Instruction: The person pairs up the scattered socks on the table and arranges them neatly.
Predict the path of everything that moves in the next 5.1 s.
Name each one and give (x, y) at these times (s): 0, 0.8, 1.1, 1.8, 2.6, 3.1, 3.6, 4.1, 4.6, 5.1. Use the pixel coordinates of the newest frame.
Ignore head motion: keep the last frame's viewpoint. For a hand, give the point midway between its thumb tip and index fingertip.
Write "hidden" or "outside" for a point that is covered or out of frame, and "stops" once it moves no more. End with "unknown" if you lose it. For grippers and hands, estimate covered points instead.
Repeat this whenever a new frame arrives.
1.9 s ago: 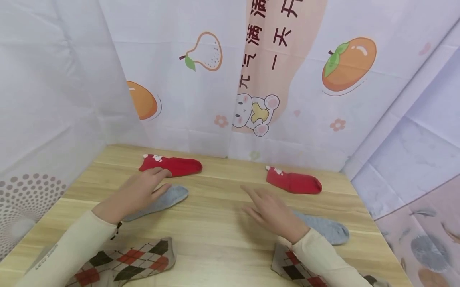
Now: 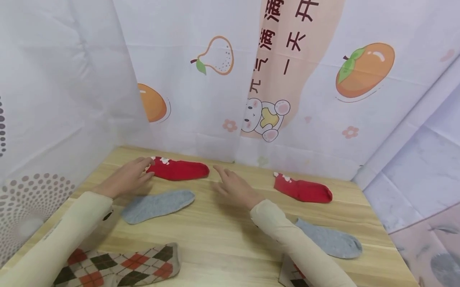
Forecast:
red sock with white bear: (178, 170) (178, 170) (178, 170) (178, 170) (179, 171) (184, 171) (190, 171) (196, 174) (205, 184) (216, 189)
left hand: (149, 172) (149, 165) (149, 160) (151, 163) (154, 163) (158, 162) (163, 163) (168, 166) (178, 175) (189, 180)
right hand: (211, 177) (206, 173) (205, 172) (201, 169) (207, 173) (213, 173) (220, 173) (225, 178) (237, 186) (251, 195)

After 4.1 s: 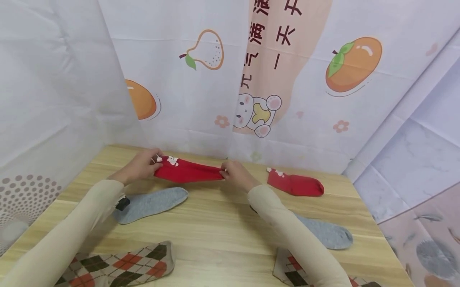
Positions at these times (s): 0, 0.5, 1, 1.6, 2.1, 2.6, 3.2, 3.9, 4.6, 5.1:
red sock with white bear: (188, 171) (197, 180) (208, 186) (217, 204) (221, 219) (220, 228) (223, 237) (228, 244) stops
left hand: (160, 163) (169, 172) (180, 178) (187, 193) (192, 207) (192, 216) (195, 224) (201, 235) (199, 232) (214, 212)
right hand: (218, 174) (229, 182) (243, 191) (254, 206) (259, 222) (259, 230) (263, 239) (269, 244) (272, 229) (288, 217)

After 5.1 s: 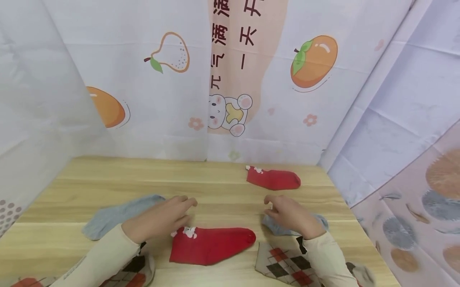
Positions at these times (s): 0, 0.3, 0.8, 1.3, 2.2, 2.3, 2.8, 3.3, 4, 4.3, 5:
left hand: (191, 214) (206, 206) (230, 195) (243, 186) (248, 173) (250, 172) (252, 170) (249, 175) (247, 174) (245, 170) (241, 170)
right hand: (264, 211) (270, 206) (275, 203) (283, 193) (290, 177) (292, 173) (293, 173) (292, 183) (294, 178) (294, 180) (292, 181)

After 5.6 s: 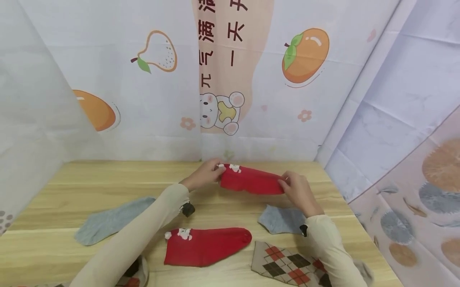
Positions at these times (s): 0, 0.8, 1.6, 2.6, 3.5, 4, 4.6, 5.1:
red sock with white bear: (252, 180) (234, 194) (216, 210) (198, 237) (197, 245) (200, 243) (200, 238) (203, 221)
left hand: (224, 171) (202, 189) (180, 206) (161, 228) (168, 231) (188, 272) (188, 268) (191, 243)
right hand: (280, 182) (264, 193) (249, 206) (233, 234) (229, 232) (207, 262) (207, 259) (210, 239)

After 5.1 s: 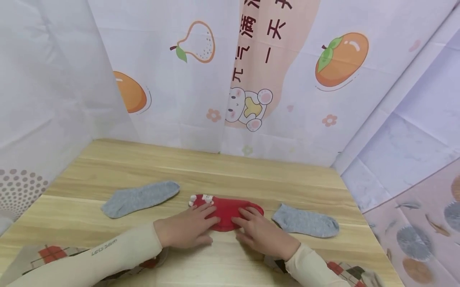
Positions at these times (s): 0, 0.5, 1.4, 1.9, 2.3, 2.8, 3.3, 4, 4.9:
red sock with white bear: (226, 213) (229, 201) (232, 188) (234, 180) (235, 172) (237, 164) stops
left hand: (214, 233) (217, 219) (222, 203) (225, 194) (229, 183) (231, 175) (231, 174) (220, 187) (194, 201)
right hand: (232, 231) (234, 218) (235, 202) (237, 193) (239, 184) (240, 176) (239, 174) (230, 187) (207, 199)

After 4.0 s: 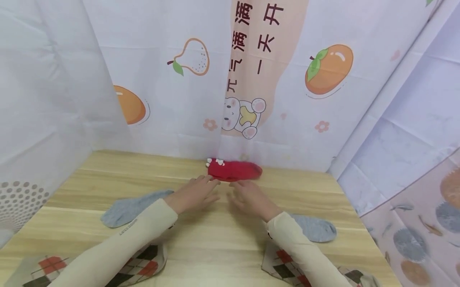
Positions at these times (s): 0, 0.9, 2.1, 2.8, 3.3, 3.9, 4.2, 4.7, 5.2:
gray ankle sock: (134, 207) (134, 207) (134, 207) (142, 207) (142, 209) (149, 205) (158, 205) (168, 205) (182, 211)
left hand: (218, 192) (192, 206) (125, 203) (119, 207) (117, 209) (128, 206) (135, 204) (146, 203) (154, 211)
right hand: (227, 192) (204, 204) (169, 202) (174, 201) (178, 204) (191, 196) (199, 195) (215, 200) (228, 205)

